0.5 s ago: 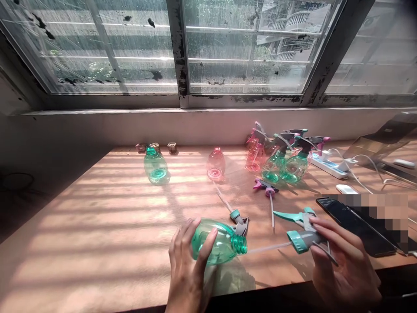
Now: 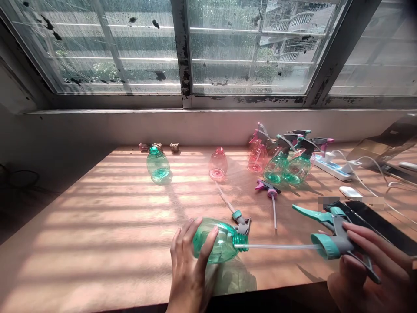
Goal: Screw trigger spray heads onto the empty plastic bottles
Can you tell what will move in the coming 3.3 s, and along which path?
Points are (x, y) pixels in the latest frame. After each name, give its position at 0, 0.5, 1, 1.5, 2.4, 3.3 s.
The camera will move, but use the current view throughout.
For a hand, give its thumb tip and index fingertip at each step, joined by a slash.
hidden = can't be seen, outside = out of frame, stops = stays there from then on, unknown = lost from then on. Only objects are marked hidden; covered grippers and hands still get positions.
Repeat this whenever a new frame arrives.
green translucent plastic bottle: (218, 242) (217, 241) (223, 240) (233, 249) (231, 242) (233, 237)
teal and gray trigger spray head: (338, 237) (313, 230) (294, 224) (293, 236) (281, 236) (286, 243)
left hand: (202, 255)/(216, 231) (203, 254)/(214, 230) (219, 259)/(209, 222) (228, 270)/(216, 231) (218, 258)/(205, 219) (215, 254)/(210, 220)

